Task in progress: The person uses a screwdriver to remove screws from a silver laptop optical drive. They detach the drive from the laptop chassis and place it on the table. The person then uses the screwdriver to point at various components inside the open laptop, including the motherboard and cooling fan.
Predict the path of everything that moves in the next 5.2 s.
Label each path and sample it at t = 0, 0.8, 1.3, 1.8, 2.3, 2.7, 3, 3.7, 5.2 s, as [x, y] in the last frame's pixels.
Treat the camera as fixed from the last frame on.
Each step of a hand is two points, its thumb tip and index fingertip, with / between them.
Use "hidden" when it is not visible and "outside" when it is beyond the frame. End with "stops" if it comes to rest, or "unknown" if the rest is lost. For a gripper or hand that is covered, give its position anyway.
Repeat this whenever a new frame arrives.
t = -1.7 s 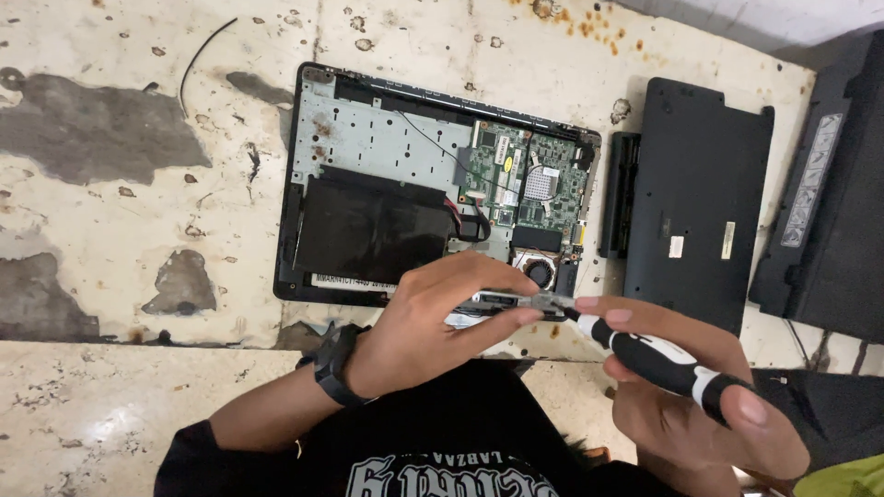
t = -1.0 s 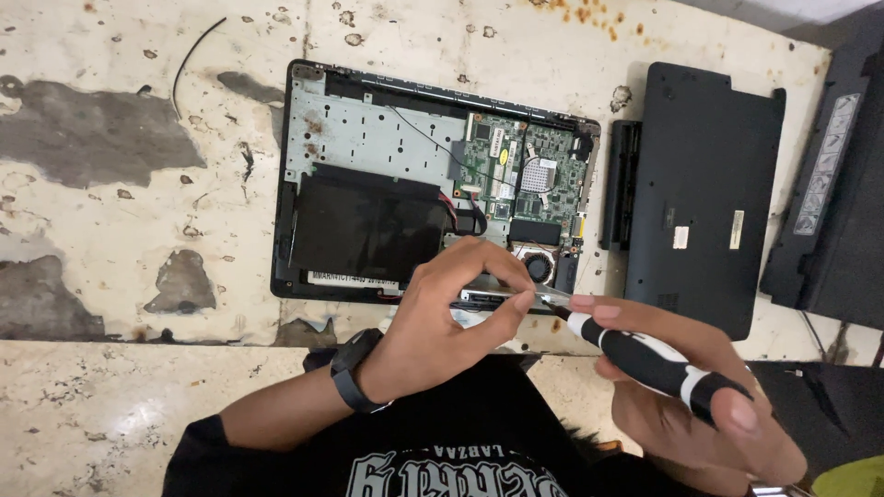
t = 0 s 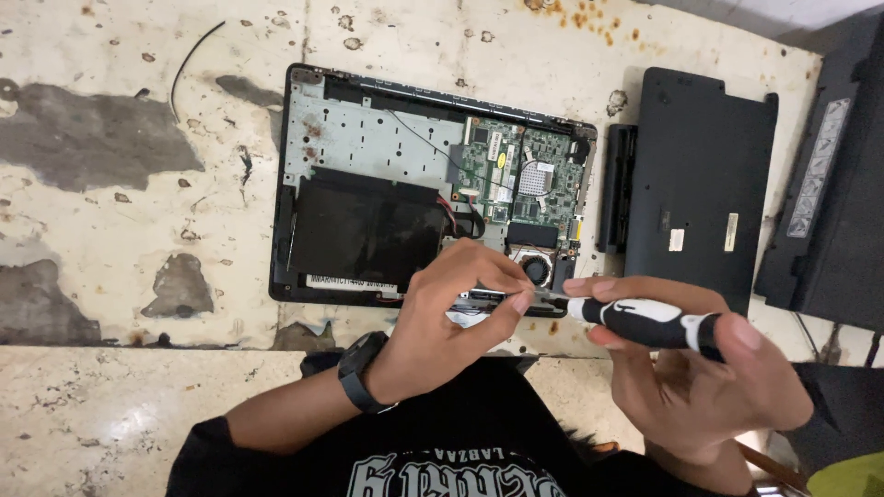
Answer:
black and white screwdriver: [641, 320] [625, 364] [634, 372] [630, 379] [628, 385] [646, 367] [642, 372] [642, 355] [642, 335]
right hand: [705, 318]/[595, 301] [670, 401]/[571, 317] [687, 392]/[593, 318] [664, 418]/[574, 332] [649, 415]/[582, 343] [717, 419]/[593, 327] [707, 424]/[594, 338] [704, 368]/[589, 322] [651, 337]/[588, 282]

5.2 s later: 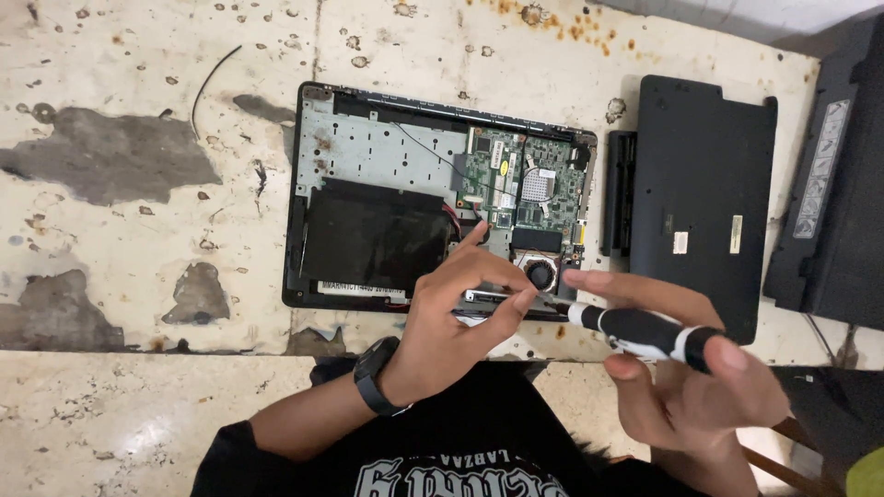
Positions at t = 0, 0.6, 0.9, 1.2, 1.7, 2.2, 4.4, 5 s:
black and white screwdriver: [639, 331] [626, 332] [623, 329] [628, 325] [639, 332] [738, 365] [660, 122] outside
silver optical drive: [508, 295] [501, 292] [502, 289] [505, 292] [510, 297] [527, 302] [377, 251] [402, 255]
left hand: [529, 296]/[527, 295] [525, 295]/[527, 293] [527, 294]/[526, 292] [531, 296]/[530, 294] [534, 300]/[535, 297] [534, 297]/[532, 299] [306, 227]/[319, 231] [340, 245]/[354, 235]
right hand: [648, 332]/[586, 281] [681, 330]/[574, 307] [644, 319]/[580, 303] [682, 330]/[593, 335] [611, 336]/[728, 343] [680, 353]/[653, 323] [674, 113]/[708, 65] outside

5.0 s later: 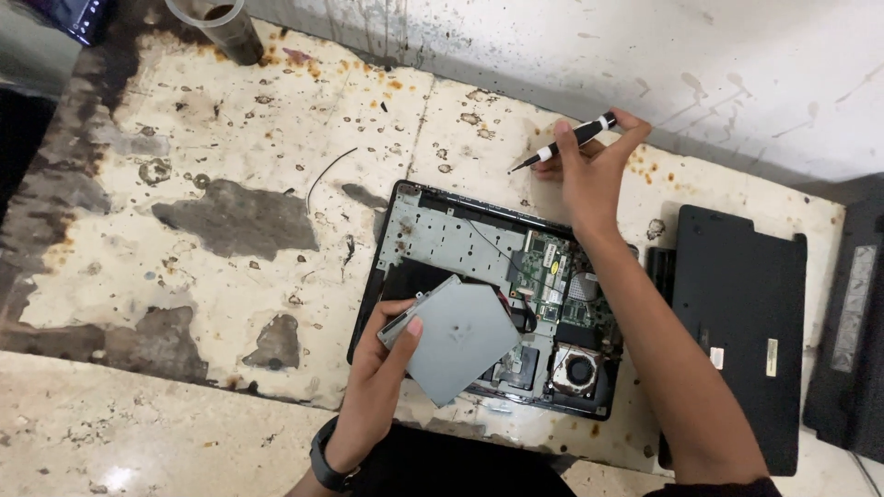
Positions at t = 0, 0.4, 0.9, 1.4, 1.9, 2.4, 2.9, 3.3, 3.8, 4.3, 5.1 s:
black and white screwdriver: [569, 139] [574, 143] [727, 312] [768, 437] [768, 445] [725, 466] [724, 482] [725, 493] outside outside [731, 461]
left hand: [411, 323]/[420, 314] [425, 347]/[411, 291] [450, 369]/[436, 303] [625, 435]/[633, 414] [600, 406]/[612, 402] [593, 406]/[605, 411] [594, 417]/[601, 414] [600, 422]/[605, 420] [594, 422]/[603, 419] [592, 418]/[602, 421] [589, 417]/[594, 387]
right hand: [560, 120]/[603, 117] [568, 125]/[611, 122] [740, 308]/[786, 291] [783, 460]/[818, 424] [766, 473]/[851, 454] [720, 489]/[803, 487] [711, 494]/outside outside/[702, 467] outside outside [692, 447]/[831, 495]

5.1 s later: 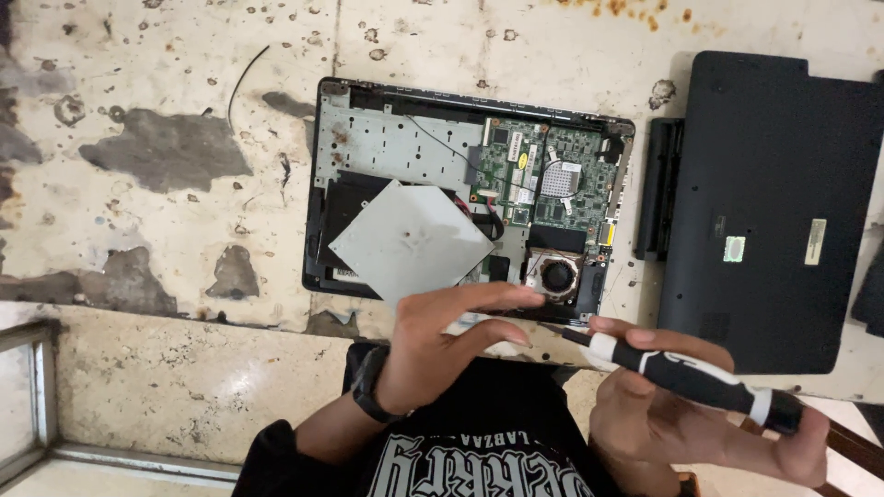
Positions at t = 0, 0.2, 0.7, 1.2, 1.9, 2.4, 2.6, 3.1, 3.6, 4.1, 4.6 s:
black and white screwdriver: [674, 373] [689, 347] [689, 328] [705, 337] [866, 350] [809, 323] [789, 316] [781, 308] [732, 309] [713, 294] [712, 294]
silver optical drive: [412, 244] [412, 244] [408, 249] [397, 246] [616, 213] [606, 228] [605, 231] stops
left hand: [520, 328]/[523, 295] [378, 271]/[365, 239] [395, 276]/[347, 224] [370, 265]/[325, 225] [569, 231]/[608, 204] [563, 247]/[597, 235] [562, 250]/[596, 236] [561, 250]/[594, 238] [560, 243]/[593, 230] stops
right hand: [641, 357]/[782, 415] [676, 336]/[808, 381] [666, 319]/[795, 353] [680, 325]/[809, 357] [855, 348]/outside [820, 326]/[838, 275] [827, 345]/[793, 272] [878, 398]/[728, 283] [704, 316]/[850, 368] [683, 295]/[827, 353] [679, 286]/[817, 353]

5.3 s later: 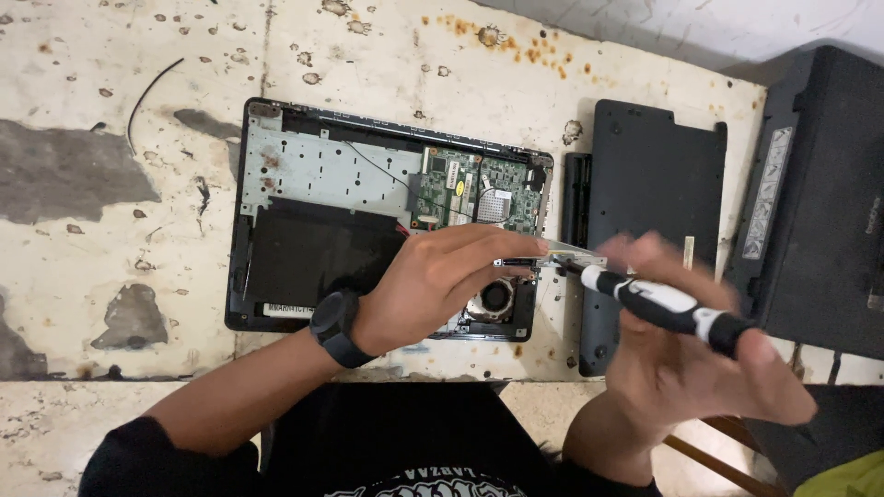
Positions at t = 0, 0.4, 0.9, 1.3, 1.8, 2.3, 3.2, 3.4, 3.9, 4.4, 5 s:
black and white screwdriver: [655, 301] [664, 299] [653, 313] [649, 308] [672, 318] [674, 316] [759, 366] [719, 351] [709, 322] [660, 343] [670, 329]
silver optical drive: [548, 254] [550, 254] [551, 257] [550, 256] [545, 257] [563, 279] [556, 266] [555, 265] [553, 263] stops
left hand: [503, 265]/[537, 246] [506, 268]/[539, 249] [507, 269]/[538, 250] [502, 271]/[535, 252] [497, 263]/[535, 250] [524, 308]/[553, 296] [514, 282]/[542, 273] [519, 281]/[543, 273] [518, 279]/[546, 273] [513, 268]/[543, 263] [511, 267]/[546, 261]
right hand: [650, 316]/[748, 350] [618, 310]/[749, 345] [664, 310]/[698, 323] [689, 334]/[635, 299] [763, 365]/[644, 300] [573, 308]/[591, 298] [692, 347]/[794, 375] [681, 328]/[839, 412] [669, 313]/[804, 353] [709, 364]/[634, 293] [739, 360]/[619, 317]

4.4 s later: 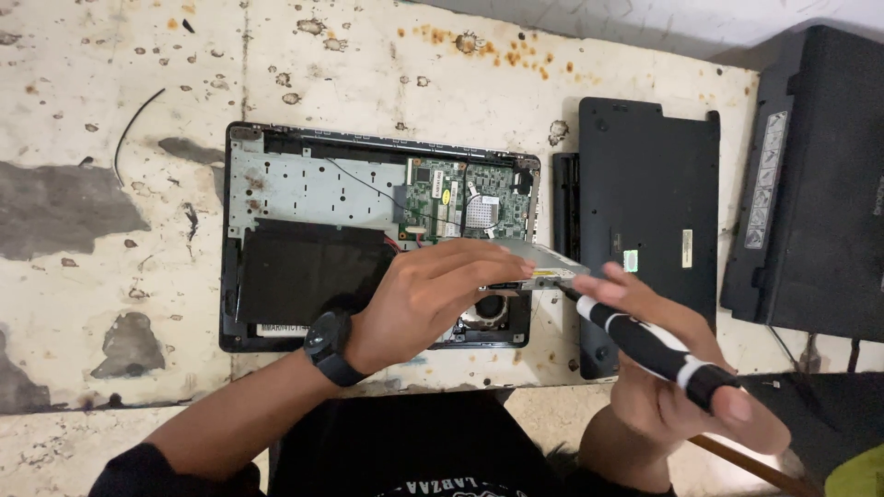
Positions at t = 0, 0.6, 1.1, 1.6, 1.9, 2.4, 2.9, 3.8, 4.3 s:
black and white screwdriver: [646, 345] [654, 331] [672, 340] [662, 310] [635, 334] [637, 334] [631, 341] [603, 322] [582, 341]
silver optical drive: [532, 265] [535, 262] [535, 262] [531, 262] [530, 259] [529, 264] [532, 263] [524, 264] [498, 301]
left hand: [495, 276]/[524, 270] [494, 274]/[526, 267] [493, 274]/[523, 266] [499, 281]/[525, 271] [496, 278]/[523, 267] [498, 282]/[523, 272] [495, 282]/[524, 271] [482, 253]/[494, 216] [459, 310]/[474, 296]
right hand: [695, 366]/[620, 294] [724, 361]/[603, 321] [647, 334]/[779, 399] [636, 313]/[761, 347] [683, 371]/[600, 298] [658, 357]/[606, 291] [641, 359]/[598, 312] [579, 312]/[574, 284] [544, 329]/[536, 324]

